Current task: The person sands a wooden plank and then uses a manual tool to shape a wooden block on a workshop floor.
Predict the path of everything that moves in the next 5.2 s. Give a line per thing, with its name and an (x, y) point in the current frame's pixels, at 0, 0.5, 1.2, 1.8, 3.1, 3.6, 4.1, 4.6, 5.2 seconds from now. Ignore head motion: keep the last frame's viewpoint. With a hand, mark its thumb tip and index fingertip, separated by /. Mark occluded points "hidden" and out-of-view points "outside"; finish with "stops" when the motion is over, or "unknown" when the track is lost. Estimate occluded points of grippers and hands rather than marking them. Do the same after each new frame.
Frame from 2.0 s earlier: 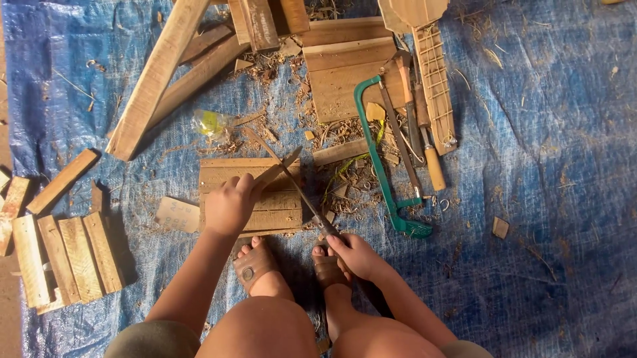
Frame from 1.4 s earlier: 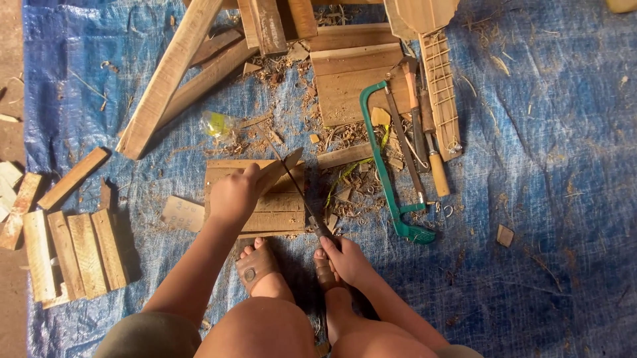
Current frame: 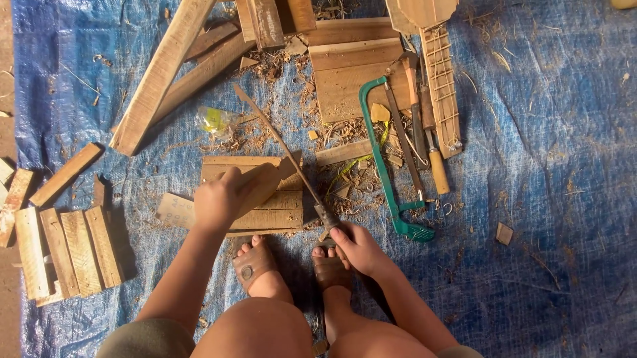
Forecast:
long machete with dark handle: (313, 193) (321, 213) (319, 217) (319, 223) (318, 212) (318, 207) (338, 184) (317, 213) (319, 217)
flat round wooden piece with short neck: (259, 186) (283, 194) (286, 190) (278, 196) (273, 179) (273, 188) stops
left hand: (254, 184)/(233, 185) (276, 199)/(263, 203) (273, 202)/(260, 213) (271, 207)/(269, 211) (261, 194)/(256, 201) (267, 191)/(248, 198) (271, 192)/(250, 198) (278, 195)/(253, 203) (269, 192)/(247, 204)
right hand: (332, 230)/(329, 237) (329, 240)/(335, 257) (331, 245)/(336, 263) (331, 248)/(334, 256) (330, 239)/(334, 259) (334, 237)/(336, 260) (347, 227)/(345, 240) (333, 244)/(339, 269) (328, 248)/(328, 254)

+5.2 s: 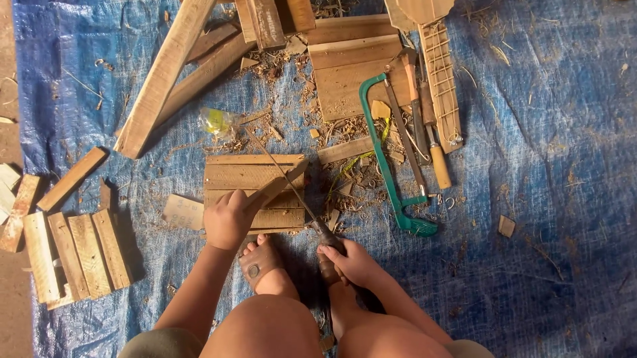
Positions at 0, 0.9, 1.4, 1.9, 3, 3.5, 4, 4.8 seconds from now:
long machete with dark handle: (315, 218) (311, 213) (314, 215) (312, 219) (308, 216) (312, 216) (315, 203) (311, 215)
flat round wooden piece with short neck: (268, 192) (270, 193) (266, 190) (271, 198) (272, 186) (278, 184) stops
left hand: (263, 194)/(241, 208) (270, 195)/(246, 205) (257, 194)/(234, 209) (266, 199)/(244, 213) (260, 202)/(257, 197) (266, 202)/(263, 202) (263, 201)/(259, 201) (254, 197)/(254, 201)

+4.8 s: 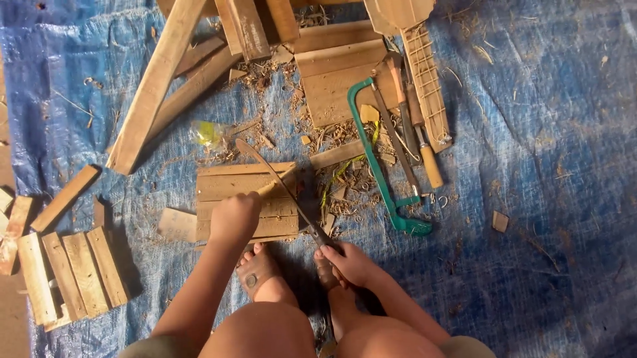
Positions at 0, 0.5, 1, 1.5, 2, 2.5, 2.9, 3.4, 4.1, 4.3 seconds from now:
long machete with dark handle: (307, 219) (305, 219) (304, 220) (303, 216) (299, 215) (310, 200) (312, 188) (308, 215) stops
flat round wooden piece with short neck: (269, 187) (267, 187) (267, 187) (262, 186) (248, 204) (247, 206) (256, 193) (270, 186) (257, 208) (256, 206)
left hand: (249, 204)/(249, 208) (250, 198)/(247, 203) (258, 196)/(246, 202) (258, 195)/(242, 198) (248, 195)/(239, 195) (237, 197)/(229, 193) (250, 199)/(240, 203) (260, 201)/(254, 197) (256, 202)/(243, 201) (253, 201)/(240, 201)
right hand: (326, 246)/(326, 261) (317, 243)/(321, 266) (316, 241)/(324, 262) (314, 241)/(323, 264) (316, 242)/(323, 251) (328, 236)/(326, 244) (330, 236)/(324, 227) (326, 243)/(331, 253) (326, 248)/(326, 260) (327, 246)/(325, 259)

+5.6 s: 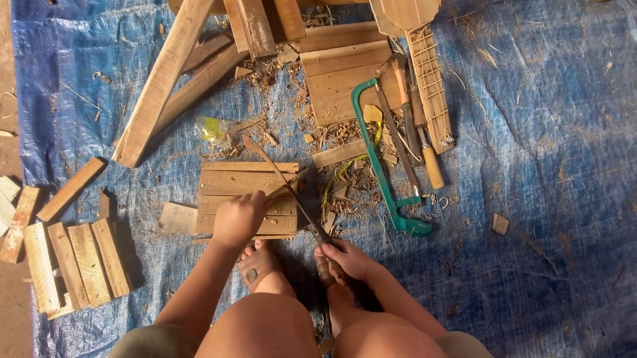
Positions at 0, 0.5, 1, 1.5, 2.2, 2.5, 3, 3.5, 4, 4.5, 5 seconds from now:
long machete with dark handle: (310, 219) (306, 213) (312, 200) (307, 217) (306, 221) (304, 218) (312, 217) (310, 217) (321, 214) (320, 208) (328, 192)
flat round wooden piece with short neck: (276, 194) (265, 198) (250, 199) (270, 197) (271, 198) (268, 196) (269, 192) (271, 189) (276, 194) (263, 202) (268, 188)
left hand: (270, 200)/(259, 205) (261, 202)/(249, 200) (246, 197)/(232, 197) (263, 205)/(252, 206) (266, 206)/(251, 211) (262, 206)/(247, 212) (263, 199)/(247, 203) (265, 200)/(254, 203) (276, 213)/(275, 209) (258, 201)/(248, 192) (260, 200)/(253, 197)
right hand: (326, 245)/(320, 255) (324, 242)/(325, 250) (329, 236)/(326, 238) (324, 243)/(324, 259) (325, 249)/(317, 251) (319, 250)/(317, 254) (328, 240)/(329, 257) (322, 246)/(326, 254) (338, 245)/(341, 260) (336, 241)/(333, 257) (344, 234)/(342, 247)

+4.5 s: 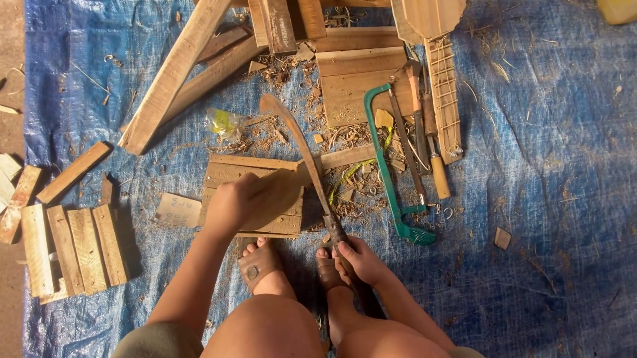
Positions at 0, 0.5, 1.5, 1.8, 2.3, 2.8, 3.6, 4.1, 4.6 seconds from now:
long machete with dark handle: (326, 207) (337, 192) (313, 218) (310, 217) (321, 216) (327, 221) (315, 221) (307, 220) (307, 219)
flat round wooden piece with short neck: (271, 197) (277, 183) (273, 186) (260, 198) (261, 216) (256, 213) (259, 185) (257, 180) (261, 177)
left hand: (266, 195)/(257, 185) (268, 194)/(261, 191) (267, 192)/(254, 194) (254, 190)/(239, 189) (252, 201)/(240, 199) (262, 268)/(271, 210) (242, 200)/(244, 188) (253, 190)/(240, 198) (255, 182)/(241, 191)
right hand: (341, 241)/(336, 257) (351, 234)/(347, 247) (326, 248)/(328, 261) (326, 252)/(326, 258) (333, 250)/(332, 260) (337, 250)/(337, 262) (327, 260)/(319, 258) (319, 257)/(321, 264) (321, 257)/(320, 262)

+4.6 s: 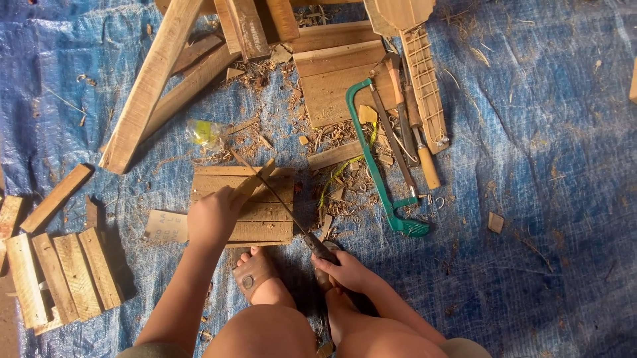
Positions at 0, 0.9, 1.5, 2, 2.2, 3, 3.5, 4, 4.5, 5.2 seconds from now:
long machete with dark handle: (299, 225) (301, 223) (303, 221) (299, 218) (300, 214) (299, 195) (300, 216) (306, 213) (305, 223) (302, 219)
flat round wooden piece with short neck: (247, 187) (250, 191) (254, 194) (262, 199) (262, 197) (263, 197) (264, 199) (262, 195) (263, 201) (255, 199)
left hand: (242, 193)/(229, 204) (245, 200)/(228, 207) (248, 204)/(232, 209) (258, 208)/(244, 213) (254, 208)/(240, 211) (257, 209)/(243, 216) (257, 210)/(244, 220) (256, 204)/(243, 215) (261, 206)/(242, 214) (250, 206)/(234, 212)
right hand: (316, 262)/(316, 266) (315, 252)/(317, 267) (321, 252)/(323, 261) (314, 245)/(318, 257) (313, 244)/(318, 257) (317, 239)/(323, 245) (315, 248)/(323, 250) (322, 247)/(323, 252) (314, 251)/(321, 254) (318, 250)/(323, 266)

